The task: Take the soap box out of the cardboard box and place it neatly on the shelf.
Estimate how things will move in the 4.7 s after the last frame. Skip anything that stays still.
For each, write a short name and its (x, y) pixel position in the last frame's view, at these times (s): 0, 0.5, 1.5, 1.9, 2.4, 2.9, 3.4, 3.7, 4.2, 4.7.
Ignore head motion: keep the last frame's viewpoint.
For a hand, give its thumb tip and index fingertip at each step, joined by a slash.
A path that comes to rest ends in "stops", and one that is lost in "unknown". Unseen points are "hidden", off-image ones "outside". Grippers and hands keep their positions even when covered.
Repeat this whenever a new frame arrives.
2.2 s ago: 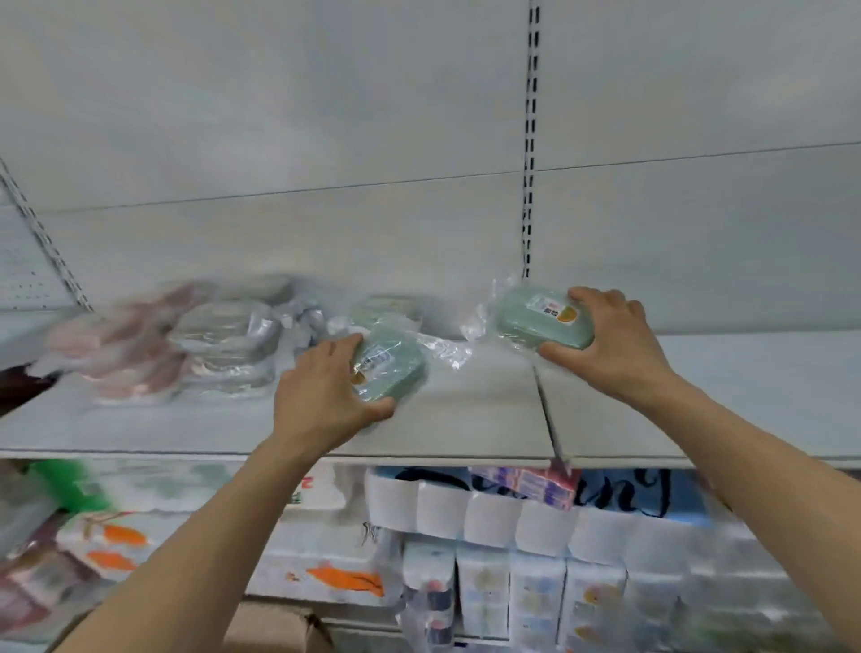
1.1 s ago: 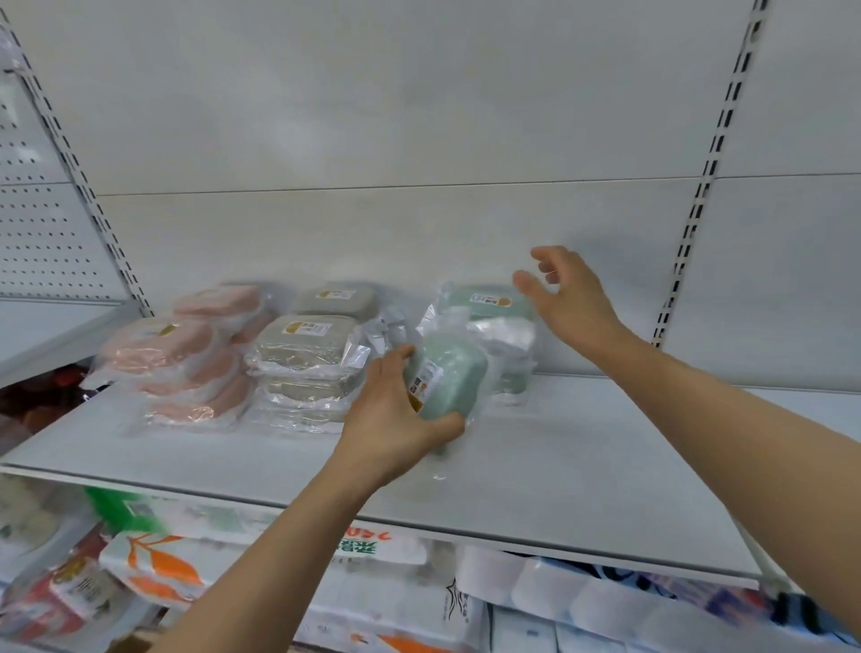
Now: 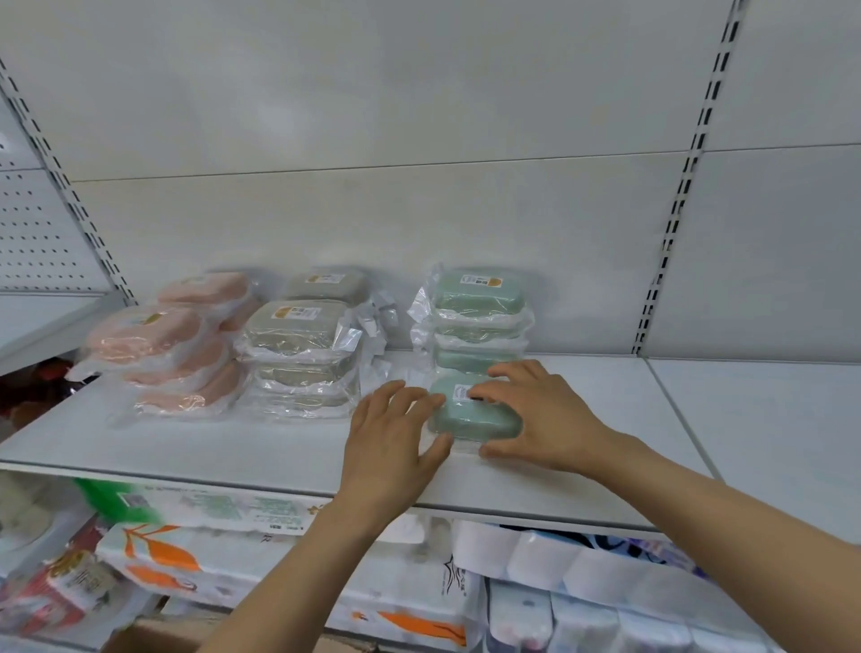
green soap box in plastic wrap: hidden hidden outside outside outside outside outside outside (490, 453) (409, 399)
green soap box in plastic wrap: hidden hidden outside outside outside outside outside outside (826, 560) (619, 478)
left hand: (449, 432)/(440, 408) (462, 418)/(439, 371) outside outside outside outside outside outside (514, 507)/(440, 401) (441, 418)/(391, 377)
right hand: (477, 443)/(466, 387) (485, 410)/(486, 369) outside outside outside outside outside outside (752, 548)/(753, 435) (591, 481)/(600, 407)

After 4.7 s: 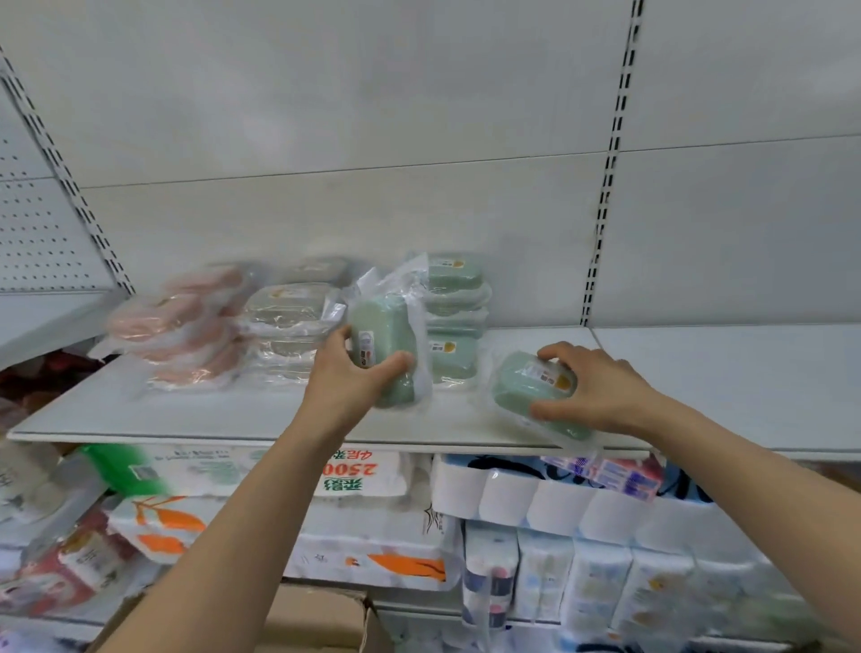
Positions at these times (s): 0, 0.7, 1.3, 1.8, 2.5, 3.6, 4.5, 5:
green soap box in plastic wrap: (383, 347) (416, 313) (431, 332) (438, 335) stops
green soap box in plastic wrap: (542, 393) (542, 372) (542, 372) (539, 357) (449, 246) (438, 244) (446, 247) (446, 247)
left hand: (409, 360)/(369, 332) (431, 284)/(414, 324) (440, 370)/(424, 330) (438, 348)/(428, 316) (418, 238)/(389, 238) (396, 250)/(391, 262) outside outside
right hand: (529, 407)/(539, 354) (426, 335)/(442, 304) (462, 312)/(478, 309) (503, 353)/(505, 309) (471, 304)/(484, 204) (455, 288)/(451, 224) outside outside

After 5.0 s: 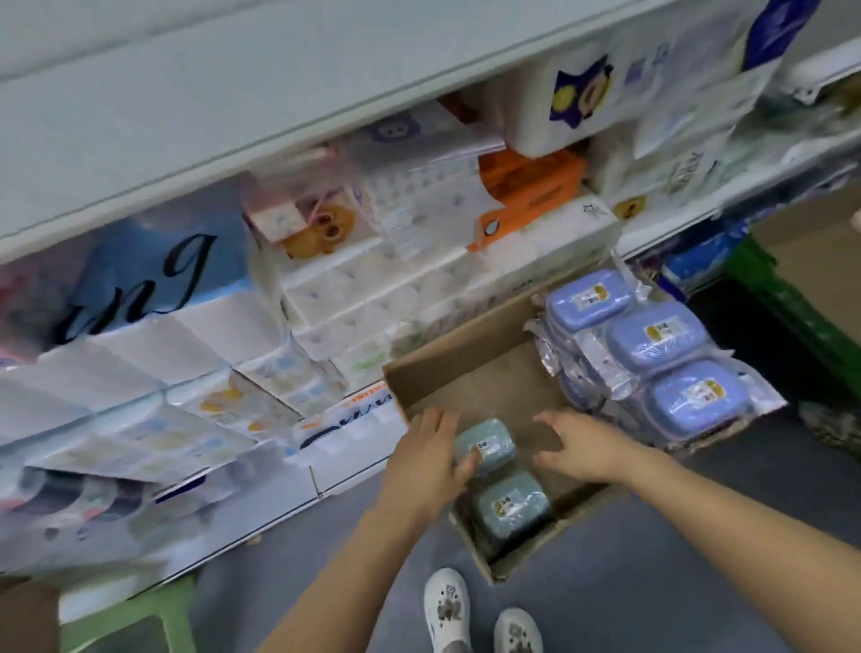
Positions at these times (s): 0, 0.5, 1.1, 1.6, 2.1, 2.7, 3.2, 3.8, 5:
green soap box in plastic wrap: (484, 446) (494, 446) (486, 392) (373, 370) outside outside hidden outside outside
green soap box in plastic wrap: (511, 505) (510, 505) (523, 457) (495, 364) outside hidden outside outside outside
left hand: (474, 448)/(461, 409) (490, 478)/(476, 417) (493, 427)/(465, 363) (408, 427)/(338, 331) outside outside unknown
right hand: (531, 456)/(536, 411) (516, 501)/(516, 474) (534, 467)/(537, 449) (506, 362)/(519, 332) outside/(16, 139) outside outside outside outside

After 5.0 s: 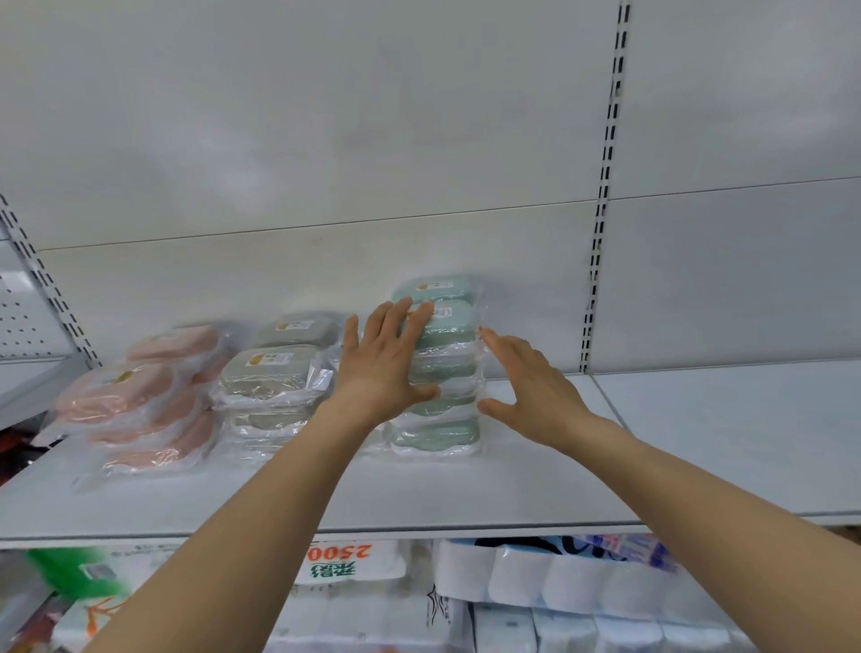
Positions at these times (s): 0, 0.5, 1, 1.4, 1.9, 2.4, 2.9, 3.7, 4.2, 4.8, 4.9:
purple soap box in plastic wrap: outside outside outside outside outside outside outside (830, 477) (584, 393) (584, 409) (584, 409)
purple soap box in plastic wrap: outside outside outside outside outside outside outside outside (735, 406) (731, 395) (731, 393)
left hand: (441, 383)/(424, 296) (594, 404)/(547, 327) outside outside outside outside outside (837, 529)/(753, 438) (589, 421)/(547, 375) (530, 383)/(592, 353) (551, 395)/(618, 381)
right hand: (477, 397)/(483, 324) (678, 428)/(670, 368) outside outside outside outside outside outside (729, 428)/(748, 392) (703, 391)/(728, 373) (703, 388)/(726, 370)

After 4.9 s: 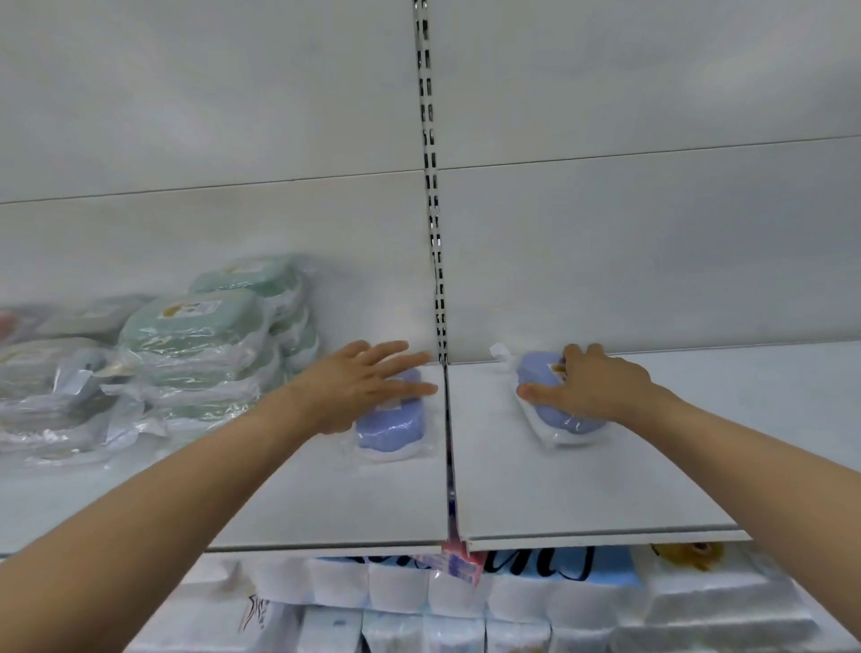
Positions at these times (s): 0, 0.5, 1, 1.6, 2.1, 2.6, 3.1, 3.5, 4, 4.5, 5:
purple soap box in plastic wrap: (390, 413) (414, 407) (388, 364) (389, 361) (378, 358) stops
purple soap box in plastic wrap: (557, 392) (546, 400) (477, 355) (471, 358) (478, 354) stops
purple soap box in plastic wrap: outside outside outside outside outside outside outside outside outside outside (538, 510)
purple soap box in plastic wrap: outside outside outside outside outside outside outside outside outside outside (727, 488)
left hand: (365, 393)/(435, 380) (395, 441)/(424, 369) (389, 398)/(387, 340) (406, 388)/(390, 327) (610, 470)/(571, 393) outside outside outside outside outside (557, 578)/(485, 470)
right hand: (522, 388)/(565, 364) (560, 383)/(496, 367) (479, 380)/(480, 334) (472, 376)/(473, 322) (665, 463)/(675, 405) outside outside outside outside outside (744, 552)/(715, 452)

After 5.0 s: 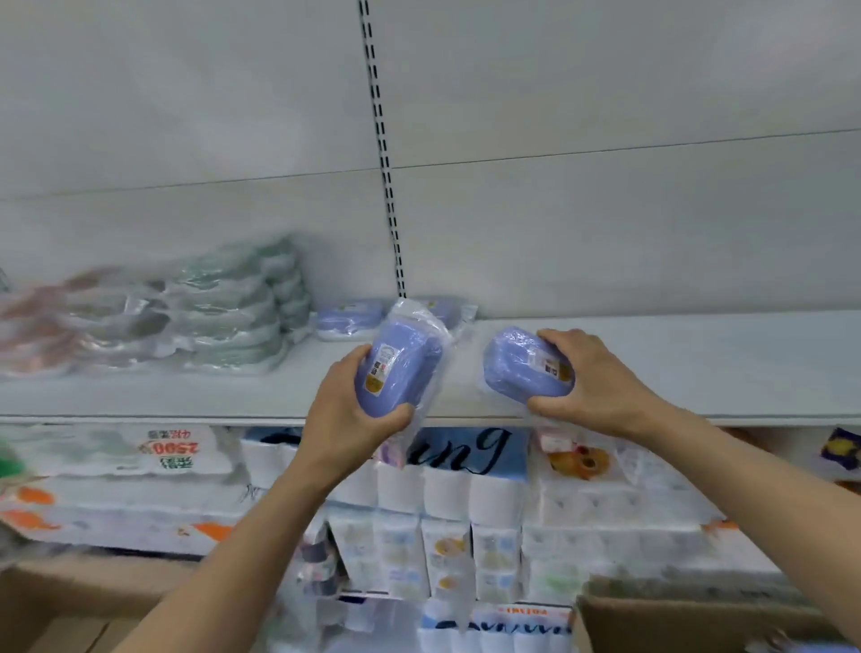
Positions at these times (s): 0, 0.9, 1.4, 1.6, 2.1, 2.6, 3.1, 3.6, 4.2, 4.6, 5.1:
purple soap box in plastic wrap: (398, 366) (319, 301) (329, 318) (323, 328) (336, 340) (327, 344) stops
purple soap box in plastic wrap: (529, 366) (390, 330) (390, 330) (390, 330) (409, 337) (416, 340) stops
purple soap box in plastic wrap: outside outside outside outside outside outside outside outside outside (806, 631) (722, 529)
left hand: (409, 410)/(376, 350) (329, 288)/(323, 310) (331, 360)/(320, 280) (321, 358)/(327, 296) (330, 360)/(339, 323) (399, 357)/(389, 311) (761, 571)/(726, 491) outside outside/(827, 626) outside/(764, 584) (753, 574)/(714, 496)
right hand: (530, 402)/(533, 348) (342, 337)/(364, 286) (340, 314)/(350, 313) (365, 331)/(376, 309) (426, 351)/(415, 321) (446, 353)/(459, 321) outside outside outside outside outside/(857, 540)

